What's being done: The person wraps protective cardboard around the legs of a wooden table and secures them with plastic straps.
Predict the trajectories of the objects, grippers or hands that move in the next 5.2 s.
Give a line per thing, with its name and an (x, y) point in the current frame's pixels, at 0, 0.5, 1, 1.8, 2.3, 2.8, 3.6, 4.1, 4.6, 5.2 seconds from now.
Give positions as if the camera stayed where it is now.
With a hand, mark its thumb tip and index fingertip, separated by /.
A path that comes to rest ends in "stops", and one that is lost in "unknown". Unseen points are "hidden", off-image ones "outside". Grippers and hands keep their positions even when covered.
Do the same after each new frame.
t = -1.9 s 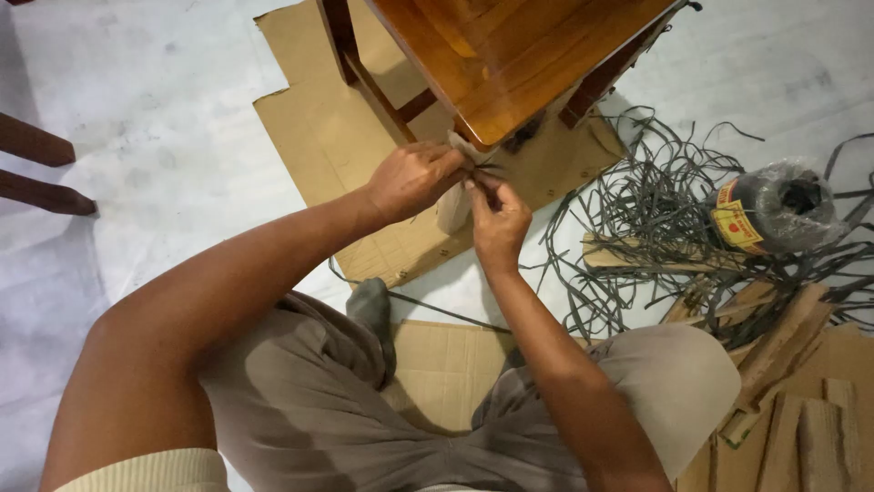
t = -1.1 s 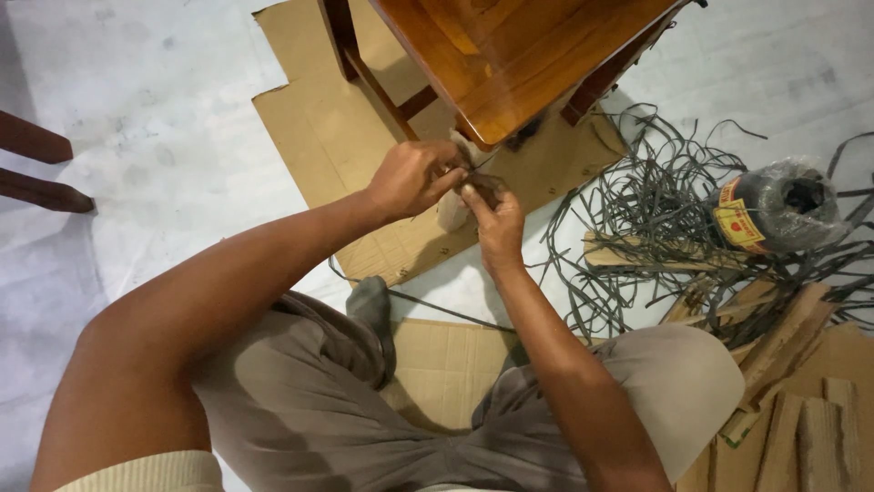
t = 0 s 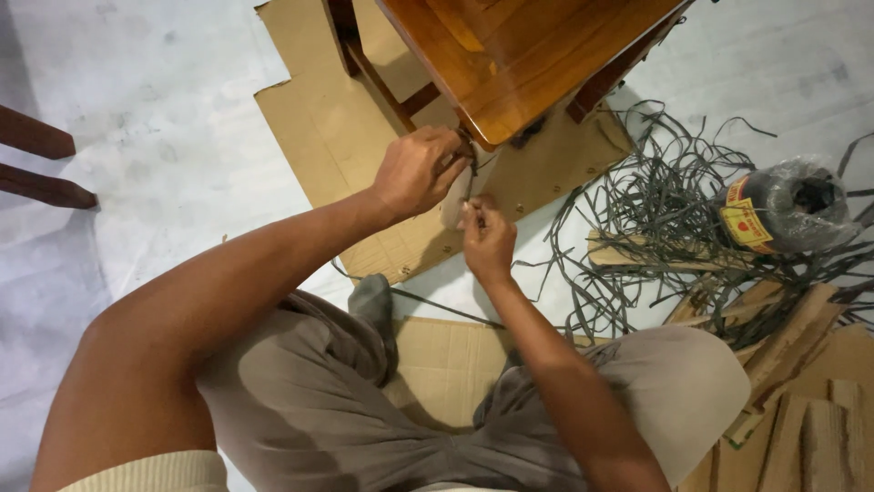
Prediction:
short dark plastic strap: (535, 265) (535, 265) (535, 265) (535, 265) (536, 257) (542, 216) (455, 218) (518, 120) (502, 141) (481, 169)
left hand: (465, 162)/(461, 156) (464, 166)/(460, 153) (466, 187)/(453, 193) (522, 241)/(507, 238) (526, 234)/(532, 225) (512, 213)/(503, 207) (403, 159)/(388, 148) (432, 115)/(432, 89) (423, 148)/(434, 140) (424, 184)/(424, 189)
right hand: (466, 206)/(466, 205) (467, 213)/(469, 209) (478, 225)/(481, 221) (531, 286)/(539, 276) (547, 257)/(541, 249) (538, 225)/(534, 220) (483, 217)/(488, 225) (527, 139)/(520, 132) (490, 157)/(495, 144) (508, 188)/(507, 187)

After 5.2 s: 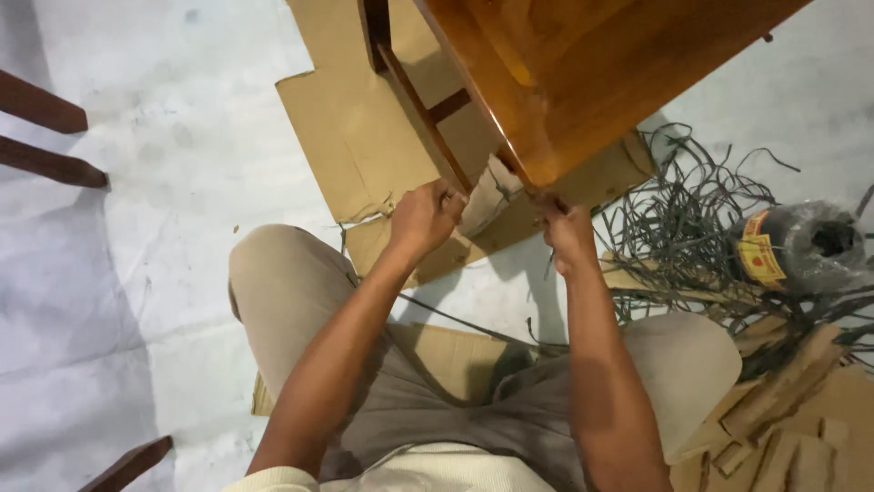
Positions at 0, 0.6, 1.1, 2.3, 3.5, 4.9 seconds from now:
short dark plastic strap: (526, 195) (524, 202) (499, 233) (503, 225) (498, 212) (505, 198)
left hand: (460, 198)/(457, 201) (486, 213)/(486, 218) (491, 232)/(493, 240) (492, 249)/(494, 244) (484, 213)/(486, 219) (466, 215)/(463, 213)
right hand: (538, 204)/(537, 202) (519, 219)/(517, 226) (493, 248)/(491, 253) (503, 229)/(499, 220) (500, 224)/(500, 220) (523, 217)/(523, 212)

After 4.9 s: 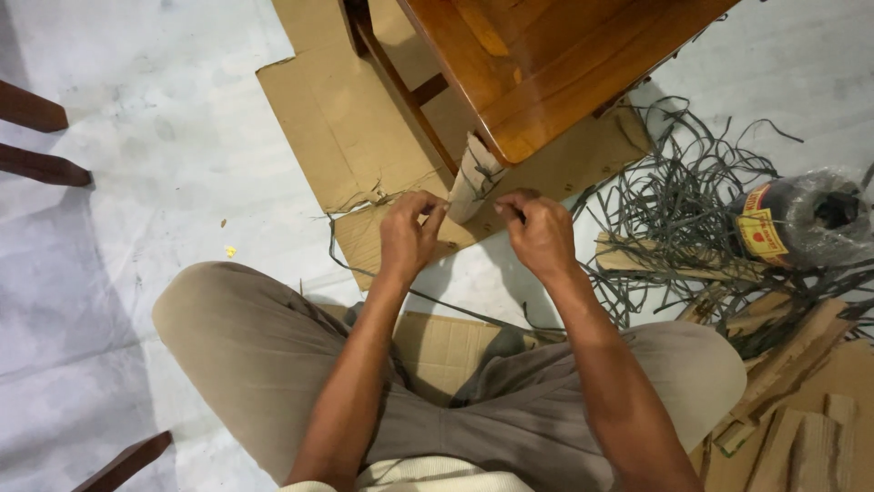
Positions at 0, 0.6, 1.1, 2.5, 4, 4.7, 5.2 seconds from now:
short dark plastic strap: (477, 194) (472, 190) (473, 189) (479, 197) (476, 196) (487, 205) (490, 210)
left hand: (442, 207)/(440, 206) (434, 195)/(429, 198) (430, 203)/(437, 194) (469, 194)/(470, 196) (461, 203)/(462, 202) (464, 189)/(464, 188) (468, 192)/(468, 192)
right hand: (503, 208)/(502, 202) (510, 202)/(511, 197) (491, 214)/(485, 205) (480, 211)/(481, 202) (474, 215)/(472, 205) (478, 220)/(486, 220) (474, 226)/(477, 221)

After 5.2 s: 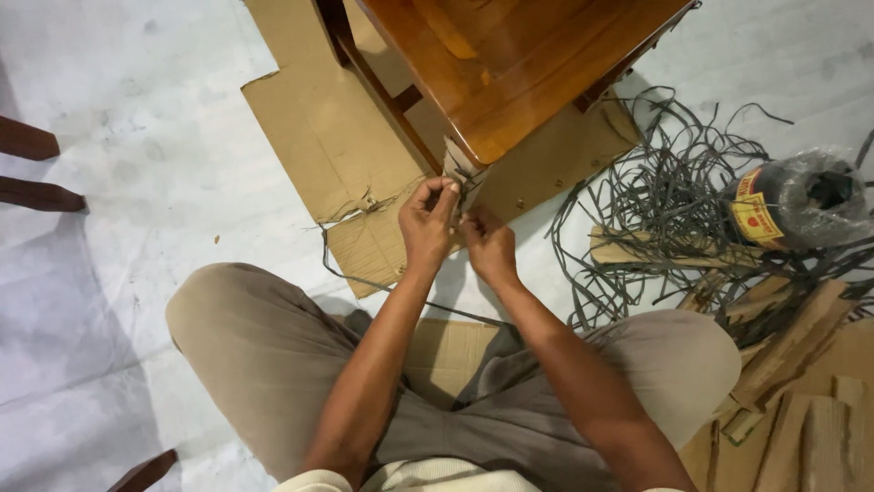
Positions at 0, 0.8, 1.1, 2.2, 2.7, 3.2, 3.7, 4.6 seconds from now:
short dark plastic strap: hidden hidden hidden hidden (568, 260) (568, 260) (568, 260) (522, 245)
long looped dark plastic strap: hidden hidden (560, 221) (585, 230) (547, 290) (577, 295) stops
left hand: (453, 187)/(454, 188) (448, 223)/(456, 230) (486, 249)/(487, 249) (490, 261)/(488, 258) (492, 266)/(490, 265) (487, 265)/(488, 263) (478, 256)/(476, 254) (479, 259)/(479, 256)
right hand: (464, 221)/(467, 216) (477, 242)/(477, 235) (514, 254)/(513, 247) (548, 237)/(560, 232) (519, 267)/(530, 271) (527, 262)/(528, 257) (519, 257)/(518, 258) (517, 255)/(510, 246)

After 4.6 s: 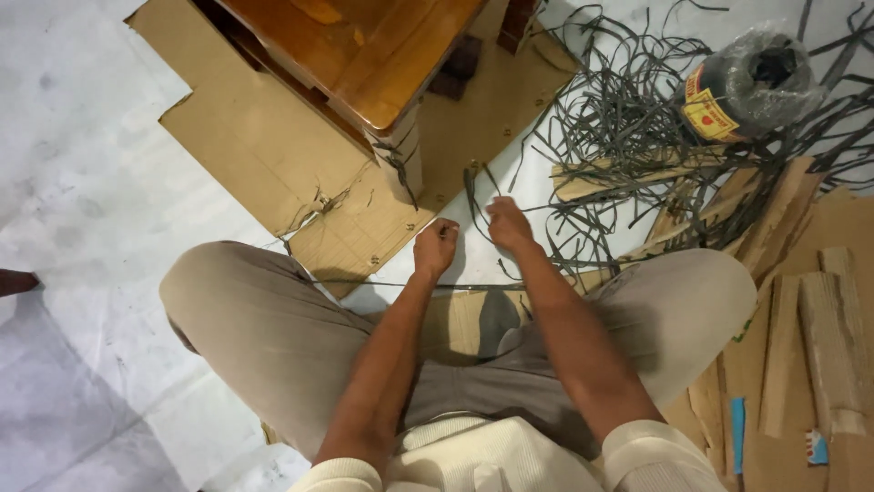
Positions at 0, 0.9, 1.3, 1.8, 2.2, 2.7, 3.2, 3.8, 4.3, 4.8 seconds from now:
short dark plastic strap: (497, 205) (463, 215) (447, 218) (463, 199) (443, 126) (435, 141) (437, 154) (436, 181) (420, 199) (429, 212)
left hand: (455, 228)/(455, 226) (459, 219)/(455, 218) (444, 212)/(446, 218) (410, 208)/(416, 214) (367, 140)/(361, 125) (387, 156)/(388, 152) (393, 182)/(397, 185) (415, 188)/(415, 191) (419, 187)/(422, 190) (421, 192)/(422, 191)
right hand: (496, 216)/(488, 210) (476, 219)/(467, 211) (452, 224)/(453, 221) (507, 179)/(519, 189) (463, 130)/(459, 128) (444, 137)/(445, 146) (452, 159)/(451, 168) (446, 174)/(444, 177) (423, 199)/(423, 203) (438, 189)/(442, 183)

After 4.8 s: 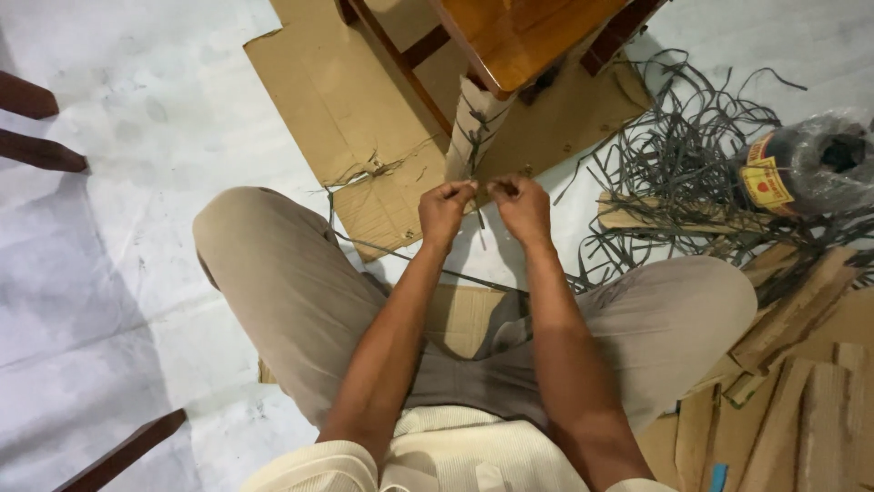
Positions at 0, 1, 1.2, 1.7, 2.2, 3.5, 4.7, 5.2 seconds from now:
short dark plastic strap: (478, 205) (458, 180) (458, 177) (457, 173) (459, 171) (467, 159) (458, 168) (463, 165)
left hand: (472, 185)/(472, 185) (455, 177)/(452, 181) (457, 171)/(453, 177) (451, 167)/(457, 172) (456, 177)/(456, 170) (432, 162)/(427, 166) (450, 184)/(455, 178) (457, 166)/(456, 167)
right hand: (490, 186)/(494, 182) (472, 182)/(466, 170) (465, 182)/(463, 173) (463, 175)/(462, 172) (466, 175)/(466, 168) (500, 161)/(506, 156) (465, 181)/(461, 168) (469, 177)/(467, 167)

